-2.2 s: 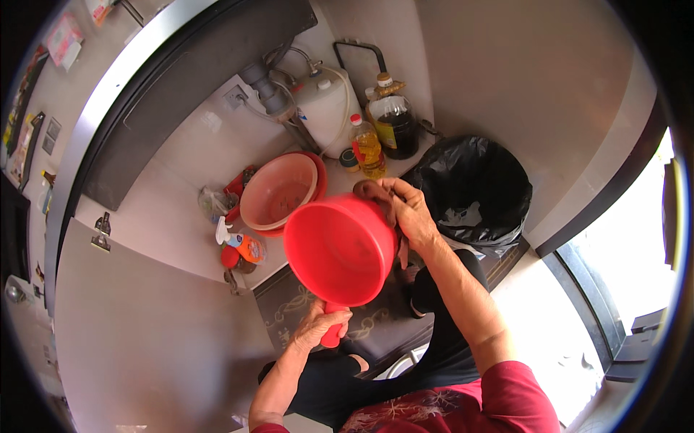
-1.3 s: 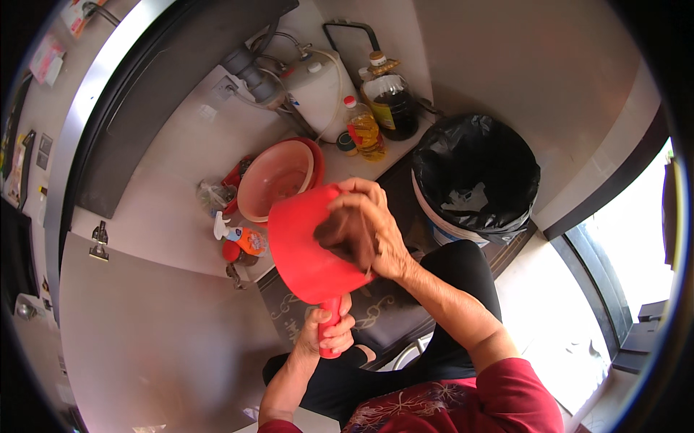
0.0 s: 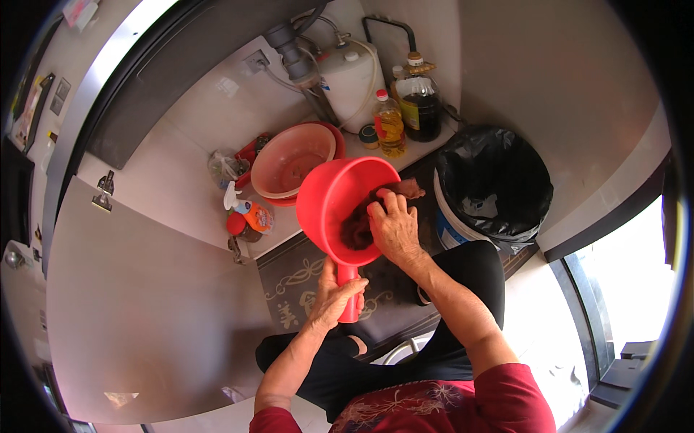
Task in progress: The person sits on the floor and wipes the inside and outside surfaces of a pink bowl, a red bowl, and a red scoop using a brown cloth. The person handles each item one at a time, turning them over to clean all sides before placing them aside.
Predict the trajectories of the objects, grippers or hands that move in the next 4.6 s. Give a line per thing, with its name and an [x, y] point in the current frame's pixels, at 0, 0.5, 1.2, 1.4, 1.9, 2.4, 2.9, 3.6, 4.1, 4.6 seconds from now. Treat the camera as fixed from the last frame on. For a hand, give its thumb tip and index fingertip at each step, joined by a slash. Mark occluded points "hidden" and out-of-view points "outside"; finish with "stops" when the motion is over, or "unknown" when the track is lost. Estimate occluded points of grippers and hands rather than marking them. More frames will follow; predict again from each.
red plastic scoop: [347, 216] [365, 227] [348, 221] [337, 211] [365, 242] [377, 246] [353, 247] [338, 222] [301, 214] [276, 206]
brown cloth: [369, 220] [352, 237] [340, 233] [331, 274] [361, 212] [390, 192] [341, 213] [384, 239] [343, 243] [338, 254]
left hand: [365, 281]/[350, 257] [372, 293]/[362, 269] [364, 282]/[348, 257] [357, 269]/[345, 247] [360, 285]/[349, 270] [362, 297]/[349, 277] [355, 296]/[342, 277] [349, 279]/[338, 259] [317, 254]/[331, 239] [296, 251]/[327, 234]
right hand: [372, 224]/[371, 211] [346, 227]/[344, 220] [346, 270]/[341, 255] [345, 286]/[333, 273] [367, 206]/[364, 190] [405, 193]/[397, 179] [368, 228]/[359, 208] [395, 198]/[382, 207] [336, 243]/[339, 234] [322, 280]/[326, 250]

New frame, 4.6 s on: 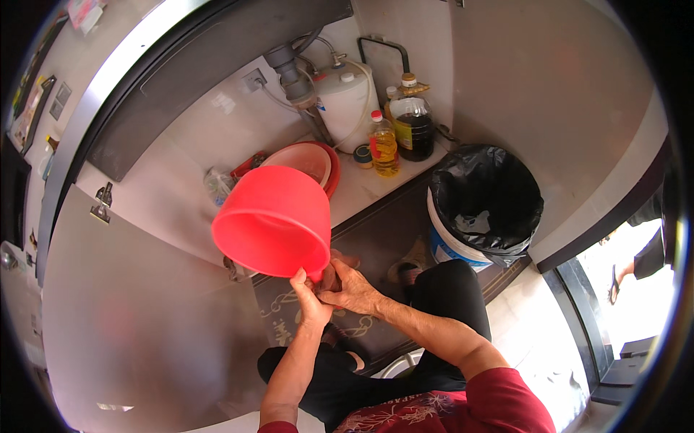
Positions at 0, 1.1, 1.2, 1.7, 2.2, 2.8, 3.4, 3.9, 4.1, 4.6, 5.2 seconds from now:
red plastic scoop: [275, 224] [298, 206] [308, 203] [275, 240] [287, 229] [285, 221] [270, 208] [293, 215] [293, 217] [326, 222] [332, 233]
brown cloth: [336, 271] [337, 262] [341, 257] [340, 257] [332, 263] [339, 270] [341, 268] [339, 286] [343, 290] [358, 247] [369, 229]
left hand: [296, 268]/[325, 252] [322, 274]/[334, 250] [339, 275]/[335, 249] [317, 253]/[315, 246] [317, 256]/[318, 246] [314, 241]/[313, 233] [302, 238]/[318, 230] [300, 241]/[318, 246] [299, 242]/[313, 244] [319, 256]/[344, 263] [323, 263]/[359, 275]
right hand: [321, 296]/[324, 267] [325, 268]/[332, 255] [332, 260]/[343, 250] [331, 283]/[335, 255] [324, 278]/[335, 248] [339, 285]/[342, 247] [330, 280]/[339, 246] [335, 304]/[329, 258] [338, 299]/[329, 268] [342, 263]/[332, 242] [368, 238]/[372, 208]

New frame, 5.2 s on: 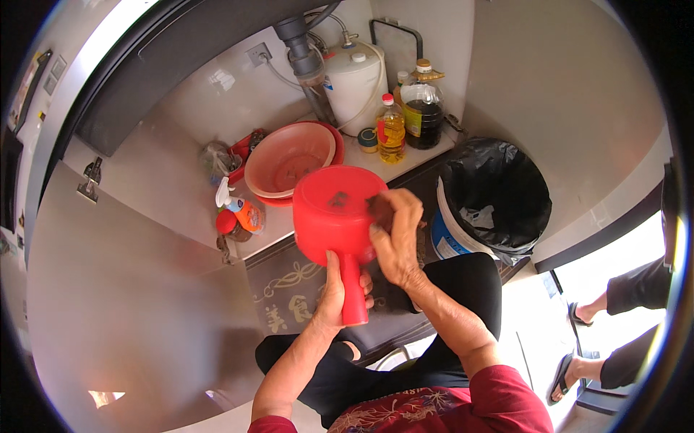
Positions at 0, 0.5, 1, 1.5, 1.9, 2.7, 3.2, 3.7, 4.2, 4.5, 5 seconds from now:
red plastic scoop: [339, 219] [336, 218] [360, 218] [389, 245] [372, 269] [331, 227] [320, 226] [296, 206] [299, 180] [272, 212] [279, 195]
brown cloth: [382, 216] [345, 292] [373, 243] [382, 186] [384, 195] [353, 239] [369, 216] [320, 246] [351, 217] [328, 239] [319, 246]
left hand: [328, 250]/[366, 265] [300, 249]/[342, 242] [374, 279]/[361, 253] [378, 306]/[372, 286] [361, 325]/[362, 315] [330, 274]/[344, 272] [328, 270]/[341, 267] [292, 245]/[319, 227] [289, 237]/[311, 232] [299, 222]/[324, 217] [271, 234]/[307, 217]
right hand: [380, 226]/[387, 194] [341, 300]/[326, 283] [354, 263]/[344, 250] [374, 178]/[363, 175] [392, 183]/[366, 183] [340, 282]/[322, 269] [361, 222]/[363, 189] [329, 264]/[321, 231] [344, 229]/[344, 199] [330, 258]/[320, 230] [326, 264]/[312, 245]

